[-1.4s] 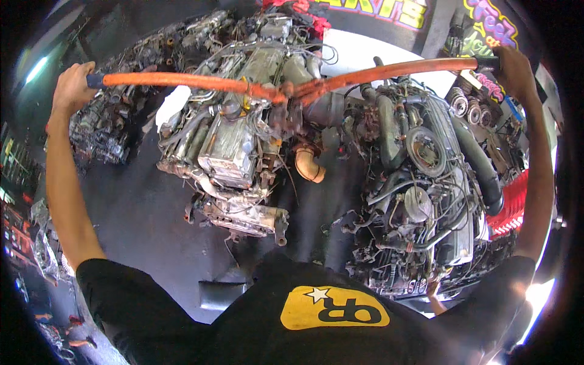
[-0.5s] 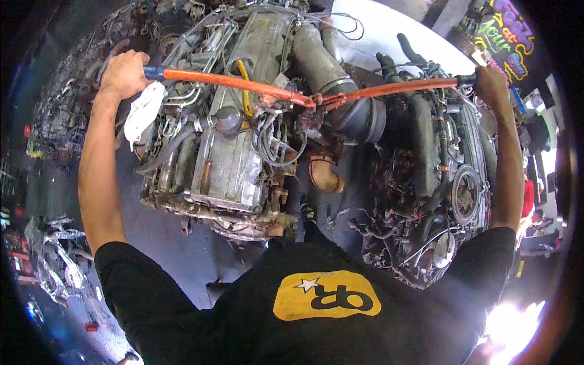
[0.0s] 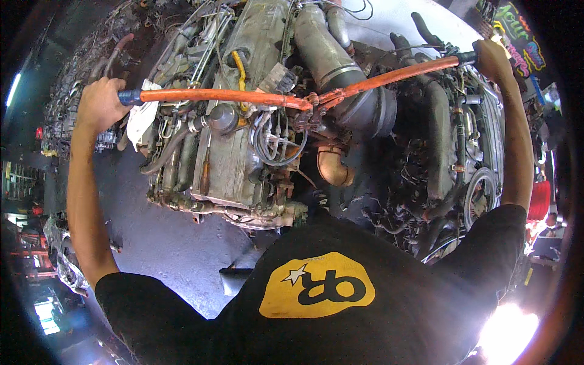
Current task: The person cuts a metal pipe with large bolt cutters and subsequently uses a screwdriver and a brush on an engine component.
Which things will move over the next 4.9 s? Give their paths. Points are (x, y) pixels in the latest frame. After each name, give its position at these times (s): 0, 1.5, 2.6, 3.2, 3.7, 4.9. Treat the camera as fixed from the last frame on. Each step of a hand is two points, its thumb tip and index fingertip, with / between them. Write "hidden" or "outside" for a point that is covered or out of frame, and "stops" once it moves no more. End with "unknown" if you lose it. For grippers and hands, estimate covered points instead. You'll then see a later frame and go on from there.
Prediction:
large orange bolt cutters: (313, 103) (313, 100) (308, 105) (279, 128) (237, 172) (304, 148)
left hand: (124, 107)/(117, 92) (121, 116)/(113, 98) (109, 60)/(81, 32) unknown
right hand: (480, 55)/(480, 52) (472, 48)/(473, 41) (505, 27)/(500, 14) unknown

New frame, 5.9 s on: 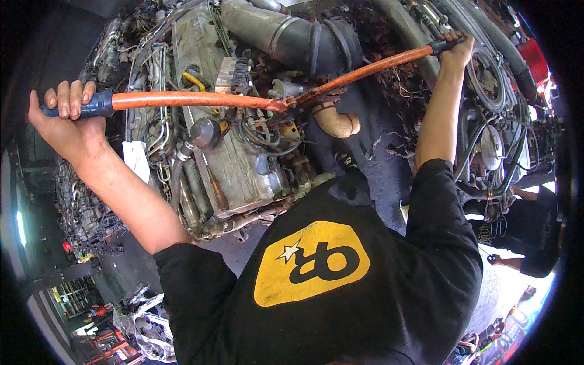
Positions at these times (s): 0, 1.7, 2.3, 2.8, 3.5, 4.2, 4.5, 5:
large orange bolt cutters: (288, 104) (280, 167) (234, 215) (262, 104) (246, 132) (269, 114) (276, 118) (265, 141)

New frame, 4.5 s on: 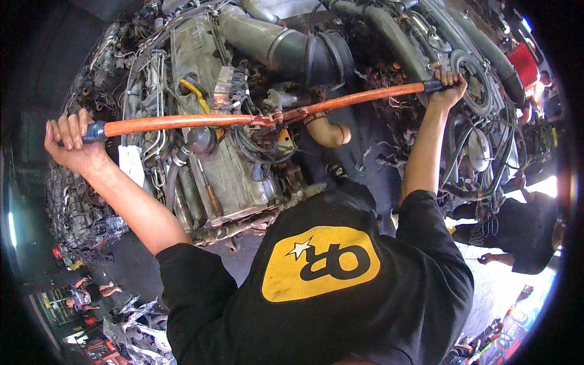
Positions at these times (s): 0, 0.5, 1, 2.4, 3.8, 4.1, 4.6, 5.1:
large orange bolt cutters: (276, 119) (273, 131) (307, 140) (261, 121) (237, 136) (170, 222) (219, 244) (225, 324)
metal valve block with gray hoses: (246, 128) (246, 128) (246, 128) (246, 128) (246, 128) (246, 128) (231, 114) (239, 124)
right hand: (462, 74)/(455, 80) (493, 3)/(484, 10) unknown

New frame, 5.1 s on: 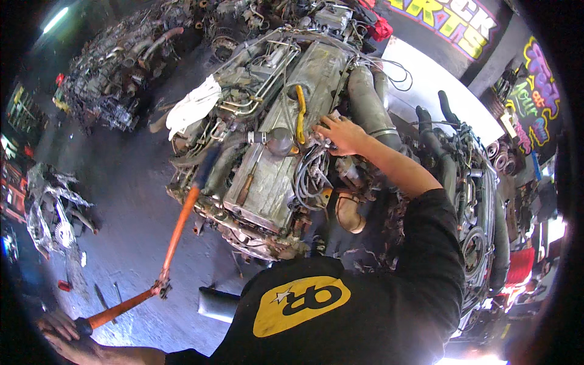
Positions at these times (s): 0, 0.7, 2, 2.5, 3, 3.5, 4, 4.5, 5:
large orange bolt cutters: (161, 286) (203, 334) (189, 297) (202, 309) (173, 257) (305, 354) (363, 238) (362, 220) (366, 212)
metal valve block with gray hoses: (315, 160) (316, 154) (314, 246) (307, 233) (312, 224) stops
right hand: (333, 151)/(315, 126) (343, 126)/(329, 113) (310, 264)/(322, 267) (305, 250)/(319, 247) (311, 236)/(328, 237) (525, 268)/(510, 268) (506, 181)/(493, 186) (499, 152)/(488, 160) (492, 141)/(484, 147)

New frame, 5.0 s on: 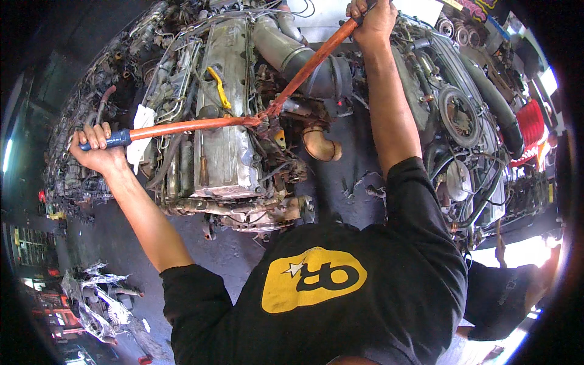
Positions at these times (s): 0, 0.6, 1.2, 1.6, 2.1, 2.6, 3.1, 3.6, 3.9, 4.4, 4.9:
large orange bolt cutters: (262, 120) (266, 119) (279, 121) (294, 136) (301, 176) (335, 212) (327, 227) (327, 236) (322, 238) (331, 262) (344, 267)
metal valve block with gray hoses: (288, 169) (288, 169) (288, 169) (288, 169) (288, 169) (288, 169) (288, 169) (332, 196) (326, 197) (389, 278) (456, 325)
left hand: (75, 132)/(83, 144) (69, 140)/(79, 152) (78, 174)/(94, 185) (97, 193)/(122, 198) (87, 246)/(107, 250) (274, 217)/(268, 229) (337, 262)/(331, 261) (320, 275)/(316, 273) (321, 267)/(317, 266) (319, 277)/(311, 272) (334, 274)/(324, 273)
right hand: outside (390, 1)/(383, 12) (403, 15)/(392, 24) (329, 25)/(329, 37) (388, 63)/(381, 64) (372, 225)/(381, 221) (386, 227)/(393, 225) (335, 227)/(338, 226) (328, 212)/(330, 219) (380, 278)/(374, 285) (451, 310)/(442, 315)

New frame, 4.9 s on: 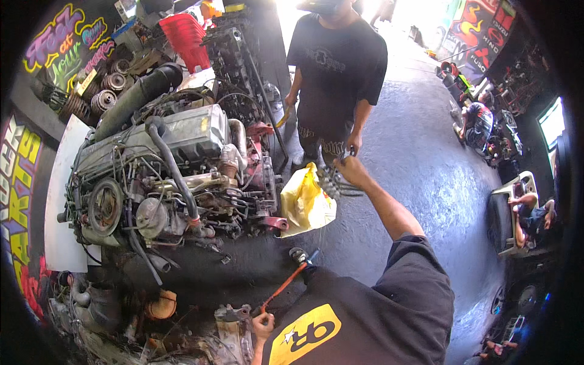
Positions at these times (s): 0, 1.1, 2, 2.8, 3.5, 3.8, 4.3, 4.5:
large orange bolt cutters: (266, 304) (278, 301) (281, 302) (287, 316) (274, 308) (276, 312) (357, 316) (399, 323)
metal valve block with gray hoses: (332, 181) (312, 178) (322, 124) hidden hidden hidden hidden hidden
left hand: (272, 315)/(270, 322) (287, 313)/(285, 324) (274, 309)/(272, 320) (281, 329)/(281, 341) (271, 353)/(264, 358) (276, 342)/(266, 347) (364, 318)/(352, 324) (415, 318)/(403, 323)
right hand: (333, 161)/(342, 168) (320, 153)/(329, 160) (312, 121)/(318, 104) (327, 257)/(328, 251) (342, 270)/(346, 259) (351, 304)/(359, 296) (374, 332)/(379, 327) (393, 343)/(399, 342)

